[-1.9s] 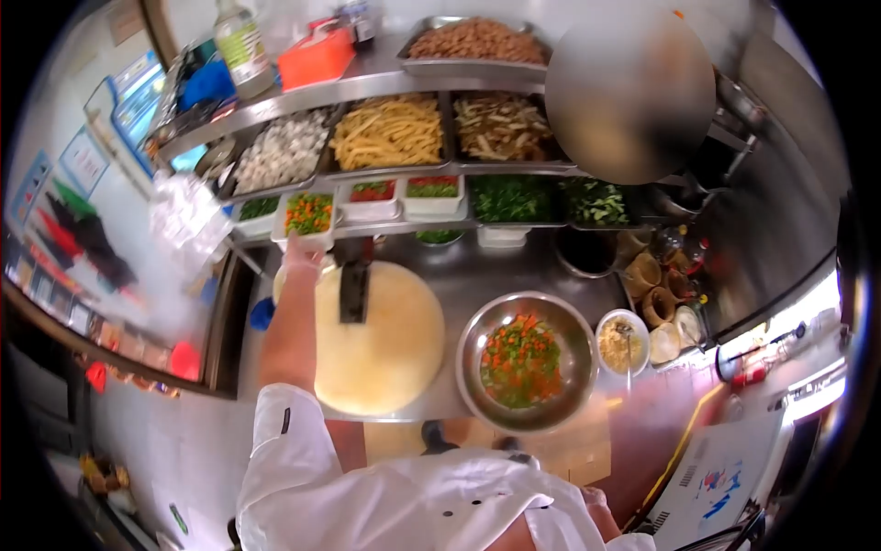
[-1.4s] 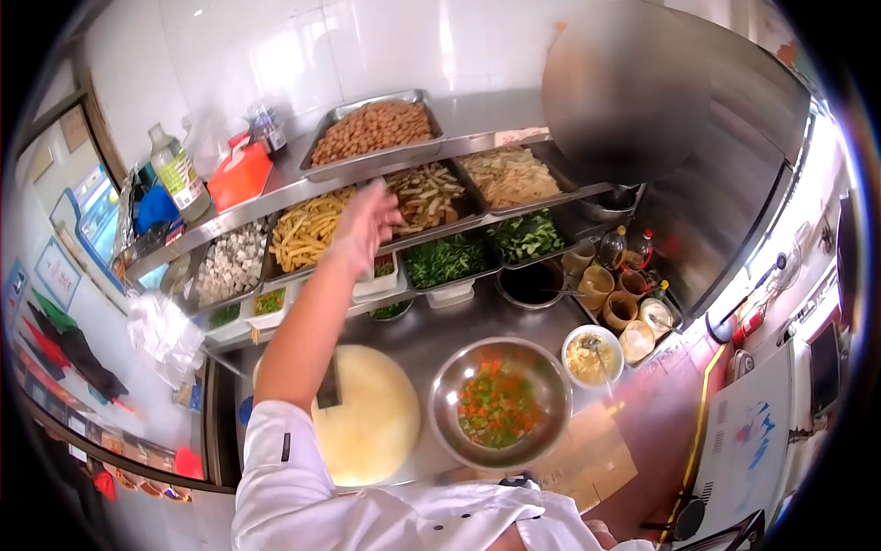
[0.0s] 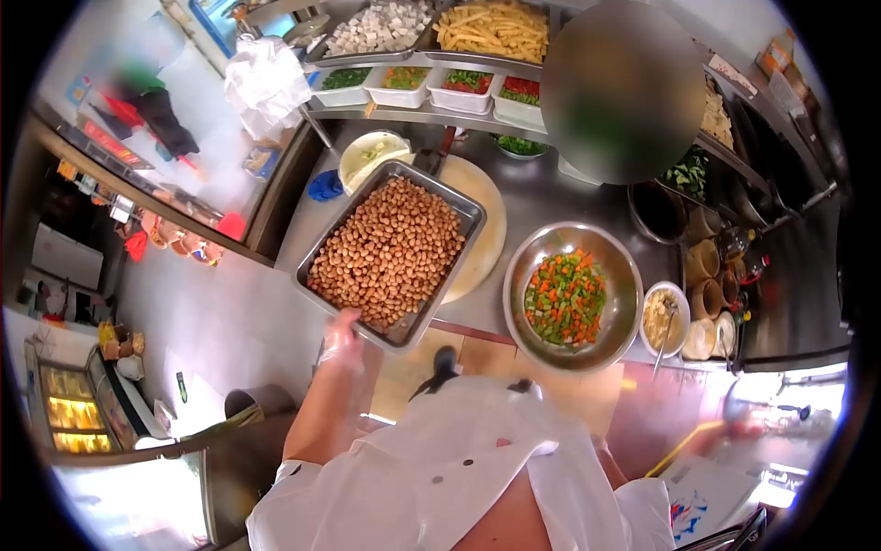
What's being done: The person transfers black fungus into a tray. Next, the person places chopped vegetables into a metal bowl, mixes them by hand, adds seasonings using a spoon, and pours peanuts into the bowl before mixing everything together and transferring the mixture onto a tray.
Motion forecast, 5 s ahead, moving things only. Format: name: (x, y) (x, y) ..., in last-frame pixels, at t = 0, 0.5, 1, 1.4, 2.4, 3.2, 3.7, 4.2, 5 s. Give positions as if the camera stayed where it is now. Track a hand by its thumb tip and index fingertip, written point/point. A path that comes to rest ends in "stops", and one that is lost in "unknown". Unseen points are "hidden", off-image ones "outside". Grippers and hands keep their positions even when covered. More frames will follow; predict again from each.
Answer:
metal tray of peanuts: (390, 253) (421, 244) (433, 243) stops
left hand: (350, 313)/(353, 308) (399, 298)/(396, 294) (402, 310)/(401, 312) (404, 309)/(400, 312) (415, 308)/(418, 308) (537, 349)/(529, 356) (543, 354)/(541, 352) (541, 350)/(536, 346) (519, 338)/(512, 334)
right hand: (577, 459)/(577, 451) (538, 491)/(539, 475) (532, 469)/(535, 463) (536, 461)/(542, 452) (544, 468)/(536, 476) (568, 475)/(567, 471) (615, 447)/(610, 450) (629, 424)/(623, 428) (580, 290)/(591, 278)

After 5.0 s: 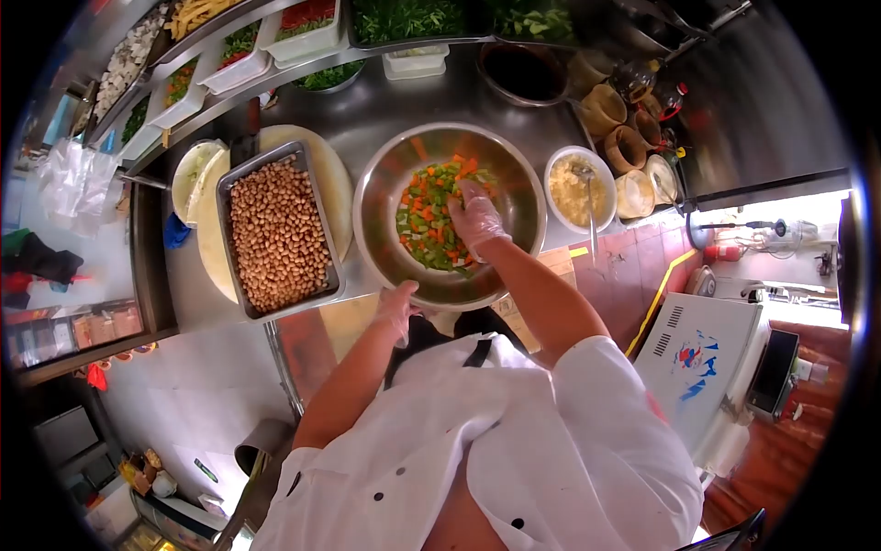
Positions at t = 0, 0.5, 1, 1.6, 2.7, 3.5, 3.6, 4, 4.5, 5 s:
diced carrots and celery: (438, 215) (452, 202) (446, 211) (444, 211) (444, 218) (443, 215) (443, 214) (435, 226) stops
left hand: (413, 284)/(407, 280) (409, 284)/(413, 282) (411, 289)/(404, 283) (411, 286)/(405, 278) (412, 285)/(409, 280) (414, 289)/(411, 282) (411, 286)/(410, 281) (422, 300)/(421, 291) (394, 283)/(399, 280) (388, 289)/(395, 291)
right hand: (453, 203)/(463, 182) (412, 230)/(414, 212) (415, 209)/(419, 180) (417, 268)/(407, 257) (430, 260)/(435, 248) (419, 270)/(424, 261) (431, 260)/(436, 248) (455, 241)/(476, 225) (453, 239)/(461, 229) (477, 211)/(497, 206)

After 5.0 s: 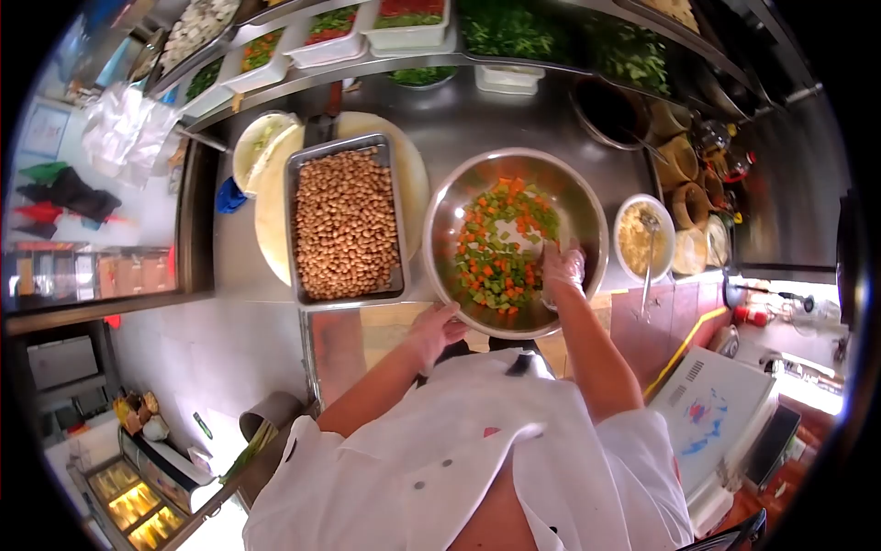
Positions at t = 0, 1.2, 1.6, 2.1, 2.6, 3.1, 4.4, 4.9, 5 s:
metal tray of peanuts: (347, 223) (345, 222) (343, 224) (294, 245) outside outside hidden hidden hidden
plastic-lined pale bowl: (264, 152) (264, 152) (264, 152) (264, 152) (264, 152) (264, 152) (257, 186) (402, 189) (403, 190)
left hand: (452, 304)/(458, 306) (355, 299)/(360, 300) (346, 300)/(348, 303) (292, 353)/(297, 342) (98, 33)/outside unknown
right hand: (552, 244)/(569, 241) (563, 215)/(569, 220) (560, 212)/(561, 218) (562, 212)/(564, 215) (519, 236)/(531, 216) (529, 249)/(539, 222) (549, 197)/(539, 204) (550, 195)/(537, 196) (548, 194)/(540, 196)

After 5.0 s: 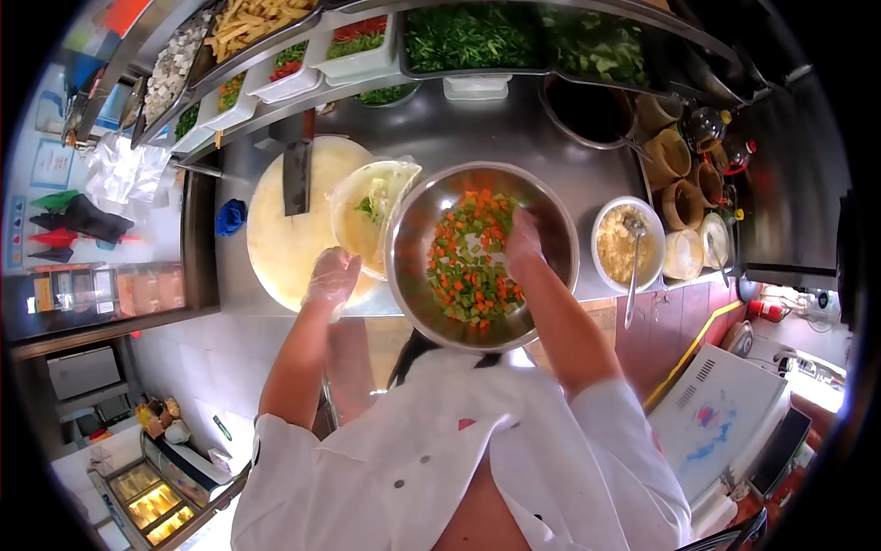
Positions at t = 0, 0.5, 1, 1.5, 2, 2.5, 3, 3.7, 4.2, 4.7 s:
diced carrots and celery: (472, 258) (485, 221) (499, 209) (491, 216) (373, 204) stops
left hand: (355, 256)/(343, 257) (476, 235)/(448, 193) (505, 230)/(496, 188) (488, 233)/(481, 189) (361, 218)/(360, 179) (430, 242)/(434, 234) (441, 239)/(441, 231) (464, 228)/(466, 218) (469, 227)/(469, 201) (484, 234)/(486, 213)
right hand: (511, 208)/(507, 208) (518, 198)/(507, 210) (515, 189)/(496, 192) (507, 193)/(488, 200) (390, 167)/(370, 187) (506, 239)/(507, 246) (504, 268)/(506, 258) (509, 239)/(517, 229) (506, 248)/(522, 234) (492, 246)/(503, 227)

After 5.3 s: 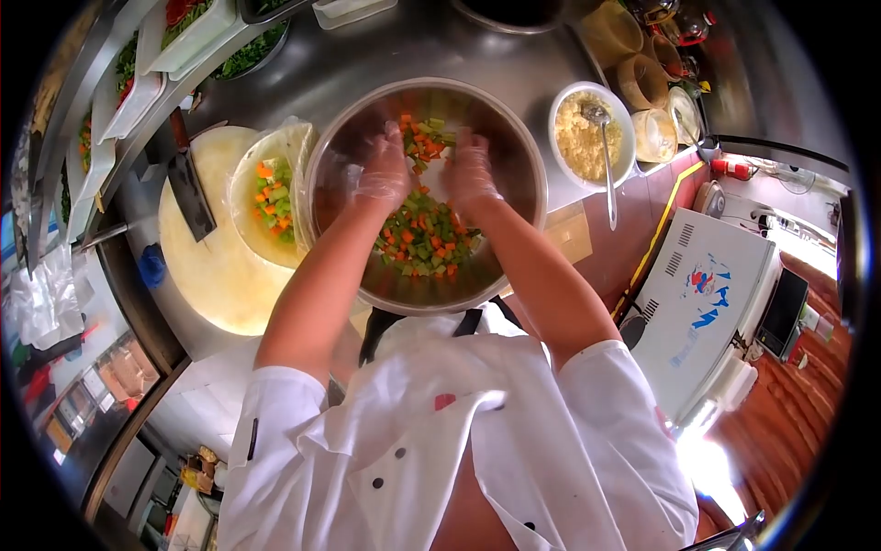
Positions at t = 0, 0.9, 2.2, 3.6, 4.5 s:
left hand: (412, 171)/(389, 125) (349, 188)/(328, 139) (429, 144)/(432, 125) (309, 269)/(302, 254) (321, 293)/(312, 277)
right hand: (465, 177)/(454, 148) (340, 179)/(328, 131) (436, 143)/(435, 129) (438, 151)/(439, 142) (377, 210)/(368, 195)

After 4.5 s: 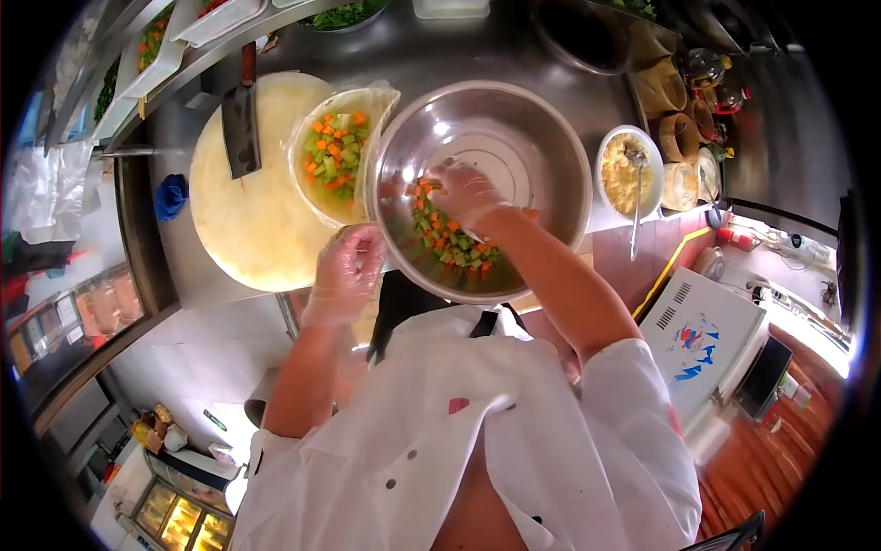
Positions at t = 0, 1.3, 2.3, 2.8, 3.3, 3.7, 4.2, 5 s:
left hand: (381, 247)/(376, 230) (358, 258)/(352, 244) (369, 257)/(366, 245) (349, 258)/(344, 246) (334, 255)/(332, 248) (378, 266)/(376, 262) (400, 270)/(399, 266) (386, 277)/(384, 274)
right hand: (441, 189)/(434, 174) (359, 156)/(352, 142) (460, 174)/(456, 169) (439, 168)/(436, 146) (465, 145)/(461, 131) (539, 195)/(537, 190) (532, 212)/(524, 204) (495, 189)/(498, 181)

